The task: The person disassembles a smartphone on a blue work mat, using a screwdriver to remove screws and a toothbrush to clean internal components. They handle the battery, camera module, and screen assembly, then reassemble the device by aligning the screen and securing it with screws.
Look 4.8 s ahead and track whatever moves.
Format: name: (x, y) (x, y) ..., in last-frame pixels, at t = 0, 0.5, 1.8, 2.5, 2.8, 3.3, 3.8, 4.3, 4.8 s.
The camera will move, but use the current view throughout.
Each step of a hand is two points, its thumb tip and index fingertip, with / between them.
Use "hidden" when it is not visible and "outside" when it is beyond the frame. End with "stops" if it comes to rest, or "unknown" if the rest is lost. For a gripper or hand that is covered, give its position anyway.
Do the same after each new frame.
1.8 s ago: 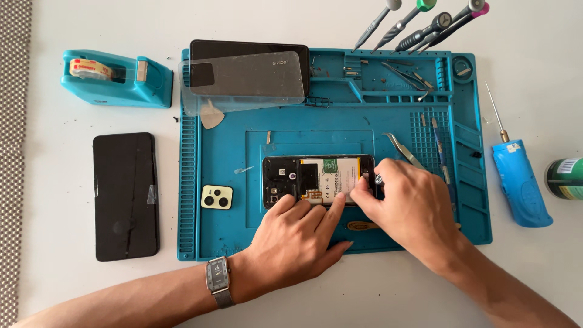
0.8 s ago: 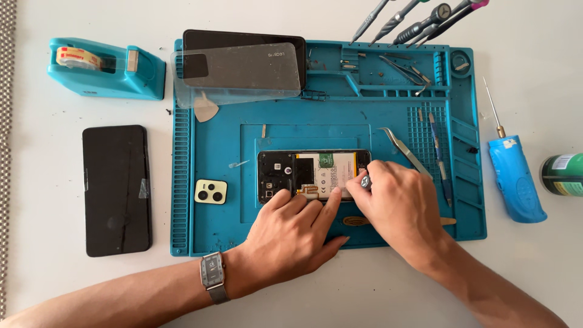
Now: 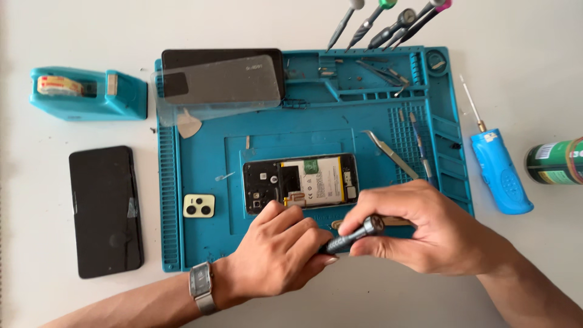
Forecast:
dark gray precision screwdriver: (352, 237) (434, 126) (332, 172) (294, 186) (288, 186) (278, 189) (281, 181) (292, 201) (284, 202)
left hand: (331, 262)/(319, 244) (337, 259)/(328, 210) (327, 319)/(314, 306) (320, 318)/(316, 304) (318, 318)/(316, 304) stops
right hand: (354, 259)/(348, 233) (431, 136)/(434, 116) (333, 185)/(353, 142) (297, 197)/(296, 178) (290, 199)/(291, 176) (282, 203)/(283, 172) (291, 191)/(291, 165) (273, 215)/(298, 205) (275, 222)/(283, 201)

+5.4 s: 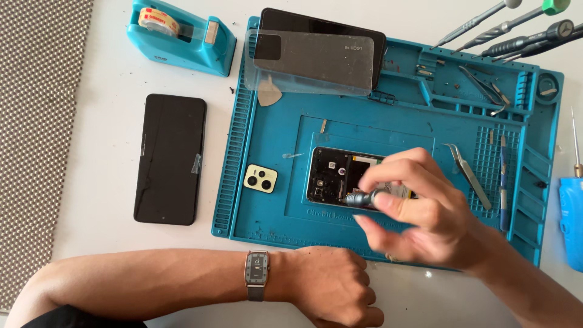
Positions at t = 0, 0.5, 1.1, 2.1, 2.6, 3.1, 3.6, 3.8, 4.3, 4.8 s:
dark gray precision screwdriver: (364, 200) (369, 194) (372, 197) (357, 188) (354, 193) (344, 196) (345, 201) (345, 202) (339, 211) (347, 190)
left hand: (353, 326)/(352, 310) (356, 325)/(350, 308) (356, 324)/(350, 308) (378, 271)/(388, 257) (379, 296)/(376, 285) (374, 318)/(372, 305) (375, 319)/(368, 303) (374, 317)/(362, 300) (372, 314)/(359, 300) outside/(379, 317)
right hand: (359, 221)/(384, 198) (365, 207)/(387, 195) (349, 210)/(384, 192) (355, 199)/(389, 179) (345, 207)/(374, 197) (330, 224)/(355, 203) (345, 214)/(366, 214) (326, 212)/(350, 202) (350, 224)/(361, 223) (337, 200)/(363, 189)

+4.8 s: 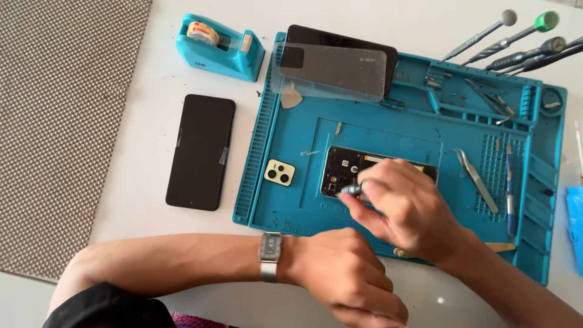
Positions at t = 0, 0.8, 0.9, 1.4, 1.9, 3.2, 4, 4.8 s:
dark gray precision screwdriver: (353, 190) (400, 196) (405, 191) (369, 181) (354, 185) (345, 186) (343, 191) (341, 186)
left hand: (392, 326)/(383, 313) (364, 235)/(346, 225) (366, 239)/(352, 225) (312, 158)/(280, 181) (327, 208)/(308, 176) (293, 244)/(303, 163) (314, 209)/(310, 178) (313, 167)/(286, 182)
right hand: (344, 201)/(367, 186) (399, 209)/(437, 181) (405, 200)/(443, 171) (365, 193)/(394, 176) (345, 195)/(370, 181) (334, 199)/(355, 184) (350, 207)/(358, 194) (336, 200)/(356, 183)

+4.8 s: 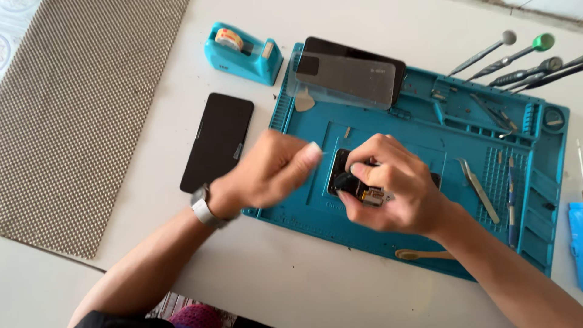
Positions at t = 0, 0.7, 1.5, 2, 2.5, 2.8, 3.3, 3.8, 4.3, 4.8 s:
dark gray precision screwdriver: (346, 181) (363, 163) (354, 155) (361, 157) (351, 159) (347, 167) (352, 155) (346, 164) (348, 161) (353, 154)
left hand: (322, 162)/(296, 177) (336, 209)/(330, 201) (328, 193)/(275, 184) (321, 170)/(279, 179) (323, 173)/(279, 179) (323, 173)/(282, 181) (324, 173)/(281, 181) (323, 166)/(300, 174) (301, 131)/(291, 171) (308, 131)/(282, 167)
right hand: (341, 195)/(360, 178) (363, 168)/(388, 145) (346, 165)/(369, 151) (335, 165)/(369, 149) (336, 174)/(356, 157) (340, 191)/(353, 184) (333, 169)/(349, 150) (349, 185)/(351, 164) (349, 184)/(355, 167) (335, 175)/(360, 153)

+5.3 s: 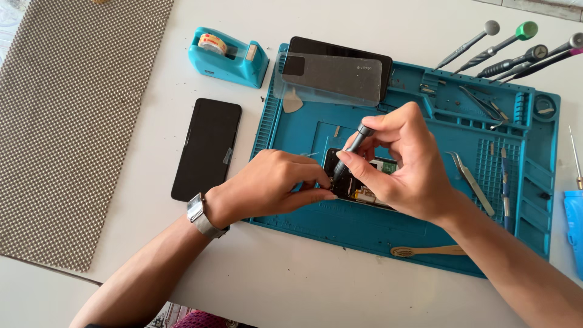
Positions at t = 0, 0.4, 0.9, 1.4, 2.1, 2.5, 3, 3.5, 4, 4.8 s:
dark gray precision screwdriver: (353, 150) (375, 126) (373, 130) (378, 136) (382, 135) (381, 131) (372, 146) (363, 146) (362, 133) (361, 137)
left hand: (328, 202)/(317, 193) (341, 225)/(334, 216) (337, 208)/(322, 203) (335, 203)/(320, 200) (333, 202)/(324, 198) (332, 201)/(325, 196) (331, 194)/(322, 192) outside/(312, 314) outside outside/(285, 314)
right hand: (348, 159)/(372, 130) (366, 128)/(392, 110) (359, 139)/(381, 122) (354, 156)/(388, 129) (359, 151)/(387, 131) (363, 143)/(392, 130) (368, 166)/(389, 148) (362, 167)/(373, 146) (358, 148)/(375, 127) (359, 151)/(371, 129)

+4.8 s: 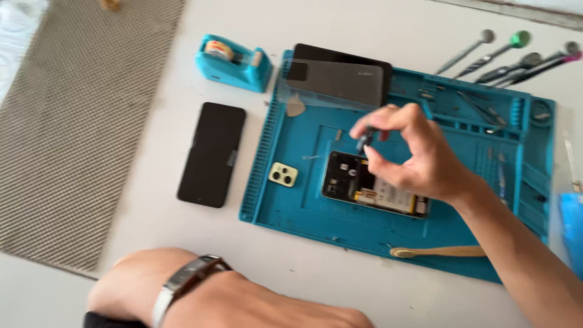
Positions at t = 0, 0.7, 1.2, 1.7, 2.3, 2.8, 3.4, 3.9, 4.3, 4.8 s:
dark gray precision screwdriver: (365, 139) (371, 149) (370, 147) (377, 139) (368, 132) (363, 134) (346, 140) (340, 144) (346, 139) (346, 143)
left hand: outside/(294, 309) (338, 176)/(349, 146) (341, 176)/(354, 148) (345, 168)/(340, 154) (352, 232)/(348, 214) (316, 141)/(317, 134) (320, 148)/(324, 140) (315, 155)/(331, 139) (315, 157)/(335, 134) (312, 162)/(334, 135)
right hand: (363, 153)/(375, 131) (382, 165)/(381, 146) (381, 162)/(377, 142) (369, 145)/(388, 131) (359, 143)/(387, 124) (356, 140)/(380, 126) (329, 151)/(348, 137) (340, 157)/(355, 144) (345, 146)/(364, 135) (355, 150)/(363, 139)

